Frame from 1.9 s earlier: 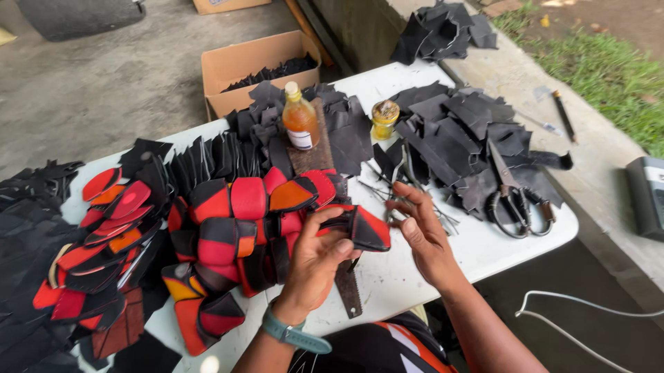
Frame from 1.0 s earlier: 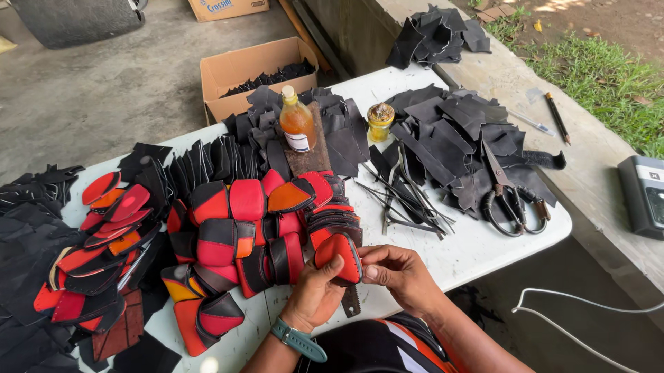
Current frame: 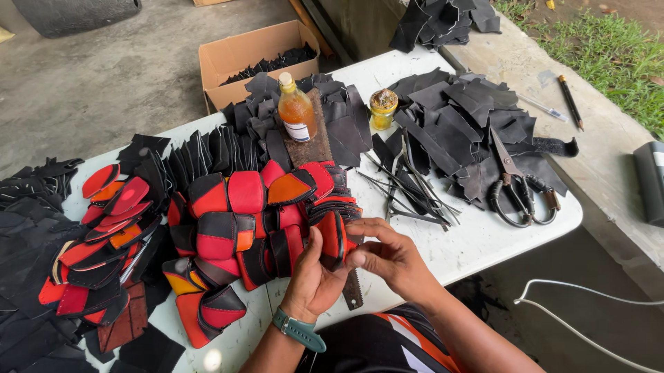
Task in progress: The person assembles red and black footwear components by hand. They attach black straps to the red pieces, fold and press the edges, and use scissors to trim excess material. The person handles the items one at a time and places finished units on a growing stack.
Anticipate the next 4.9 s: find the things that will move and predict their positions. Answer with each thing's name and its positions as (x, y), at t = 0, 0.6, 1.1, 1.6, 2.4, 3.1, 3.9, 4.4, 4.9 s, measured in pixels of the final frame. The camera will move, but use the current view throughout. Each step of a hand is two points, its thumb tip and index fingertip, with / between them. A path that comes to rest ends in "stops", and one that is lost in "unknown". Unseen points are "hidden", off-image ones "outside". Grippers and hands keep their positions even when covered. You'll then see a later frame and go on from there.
red and black leather pouch: (334, 238) (328, 245) (334, 251) (345, 252) (340, 238) (339, 231) (308, 229) (306, 228) (249, 208)
nested crimson and black leather pouches: (221, 235) (221, 235) (221, 235) (221, 235) (221, 235) (225, 235) (221, 237) (268, 246) (213, 226)
left hand: (312, 234)/(338, 224) (324, 267)/(340, 238) (340, 277)/(349, 241) (357, 268)/(359, 251) (349, 250)/(347, 267) (245, 244)/(200, 210) (226, 245)/(189, 217) (267, 247)/(249, 221) (243, 232)/(196, 210)
right hand: (356, 256)/(348, 233) (345, 283)/(343, 237) (353, 283)/(345, 231) (383, 242)/(373, 214) (355, 261)/(353, 231) (340, 234)/(337, 215) (304, 248)/(315, 196) (300, 244)/(300, 198) (305, 261)/(304, 214)

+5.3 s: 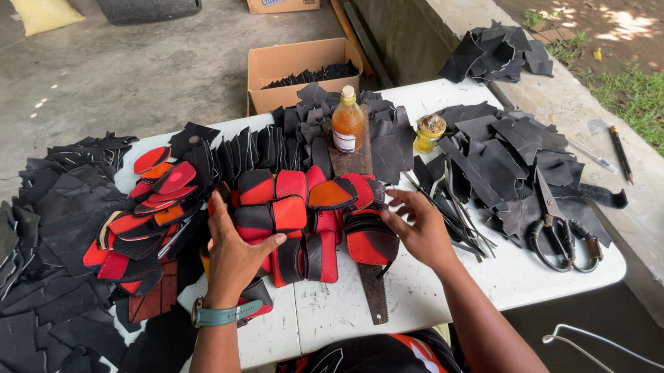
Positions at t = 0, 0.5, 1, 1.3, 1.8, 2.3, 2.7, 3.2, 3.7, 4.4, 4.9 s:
orange, red and black leather pouch: (332, 194) (340, 202) (372, 183) (376, 236) (376, 276) (386, 280) (412, 308) (420, 265) (423, 280) (425, 286) (380, 265)
left hand: (281, 234)/(209, 192) (389, 278)/(385, 256) (390, 260)/(383, 240) (374, 246)/(360, 215) (375, 265)/(373, 235) (373, 258)/(380, 237) (406, 288)/(419, 260) (417, 315)/(372, 224) (420, 333)/(405, 258) (408, 319)/(410, 273) (370, 267)/(369, 218)
right hand: (384, 216)/(388, 193) (350, 207)/(362, 186) (387, 184)/(388, 168) (387, 233)/(378, 221) (397, 263)/(391, 259) (396, 285)/(397, 260) (419, 291)/(417, 279) (445, 288)/(446, 247) (445, 323)/(407, 260) (476, 307)/(422, 251) (402, 270)/(391, 251)

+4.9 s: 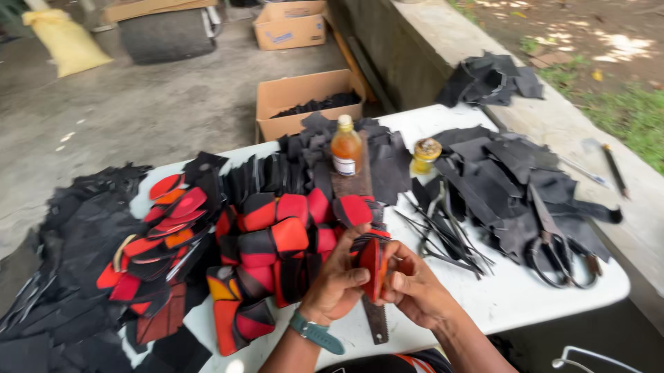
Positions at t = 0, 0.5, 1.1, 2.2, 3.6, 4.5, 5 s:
orange, red and black leather pouch: (373, 268) (375, 263) (373, 263) (370, 254) (381, 268) (391, 275) (387, 289)
left hand: (365, 271)/(366, 226) (375, 274)/(376, 235) (372, 278)/(372, 240) (372, 276)/(370, 237) (381, 264)/(384, 244) (381, 273)/(389, 250) (383, 303)/(383, 292)
right hand: (396, 274)/(387, 258) (389, 269)/(388, 254) (384, 279)/(391, 252) (377, 278)/(384, 245) (385, 266)/(395, 253) (400, 292)/(409, 260) (397, 294)/(400, 269)

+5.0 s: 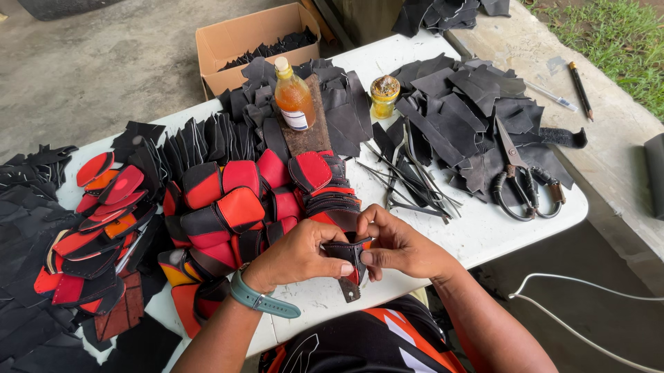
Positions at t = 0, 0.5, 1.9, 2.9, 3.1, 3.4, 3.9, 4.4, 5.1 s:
orange, red and black leather pouch: (350, 256) (349, 258) (344, 267) (346, 244) (345, 243) (345, 245) (340, 258) (337, 258) (352, 218)
left hand: (347, 272)/(346, 260) (351, 279)/(348, 267) (342, 283)/(340, 272) (345, 246)/(343, 216) (347, 248)/(345, 221) (351, 253)/(346, 228) (341, 265)/(338, 241) (339, 275)/(336, 248) (347, 247)/(348, 212)
right hand: (360, 260)/(362, 233) (363, 271)/(364, 239) (359, 280)/(361, 247) (361, 245)/(361, 223) (362, 248)/(362, 224) (364, 253)/(361, 229) (355, 268)/(354, 242) (361, 280)/(350, 245) (365, 249)/(361, 197)

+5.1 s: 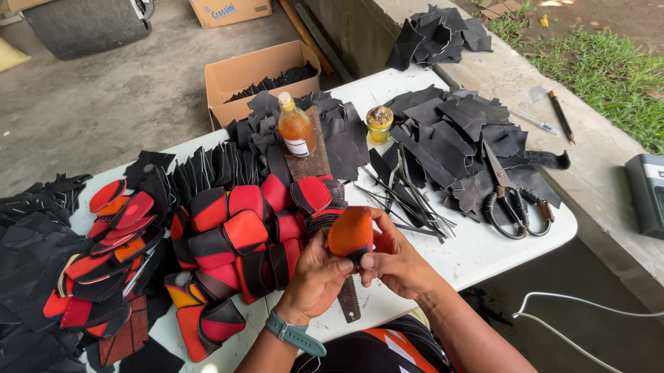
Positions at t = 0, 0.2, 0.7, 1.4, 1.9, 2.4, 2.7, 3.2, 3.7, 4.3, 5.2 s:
orange, red and black leather pouch: (351, 234) (352, 241) (347, 247) (359, 321) (365, 298) (373, 281) (363, 277) (368, 276) (360, 273) (359, 274) (349, 246)
left hand: (347, 261)/(347, 229) (338, 254)/(332, 218) (351, 268)/(345, 221) (357, 307)/(356, 309) (362, 289)/(364, 287) (371, 266)/(364, 266) (358, 272)/(357, 271) (363, 273)/(354, 276) (357, 285)/(352, 273) (358, 284)/(350, 276) (345, 253)/(338, 225)
right hand: (363, 263)/(359, 214) (357, 273)/(357, 218) (361, 274)/(351, 224) (369, 313)/(363, 313) (373, 293)/(373, 294) (376, 274)/(380, 275) (374, 275)/(374, 279) (369, 278)/(386, 275) (369, 285)/(367, 277) (367, 282)/(374, 272) (367, 253)/(364, 224)

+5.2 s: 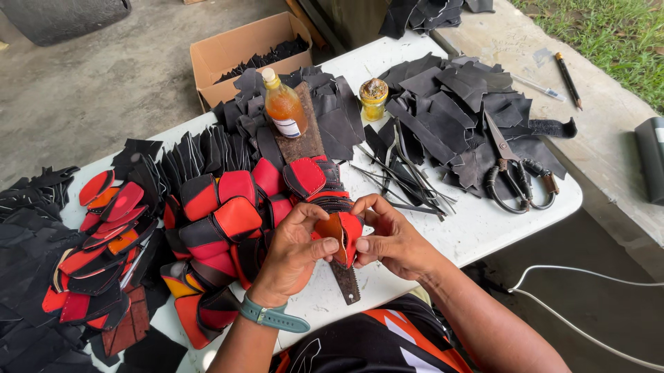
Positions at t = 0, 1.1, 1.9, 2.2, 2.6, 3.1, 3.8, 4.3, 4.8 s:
orange, red and black leather pouch: (339, 235) (343, 240) (339, 252) (336, 252) (336, 255) (335, 264) (337, 262) (341, 255) (344, 257)
left hand: (334, 243)/(327, 213) (346, 260)/(338, 231) (342, 271)/(336, 231) (337, 268)/(326, 228) (339, 273)/(330, 238) (338, 280)/(338, 234) (343, 281)/(337, 240) (342, 272)/(339, 236) (335, 259)/(338, 234)
right hand: (357, 242)/(354, 212) (351, 258)/(352, 222) (353, 275)/(350, 235) (351, 272)/(347, 234) (357, 280)/(348, 240) (351, 285)/(348, 247) (343, 282)/(343, 252) (349, 270)/(349, 241) (348, 254)/(351, 236)

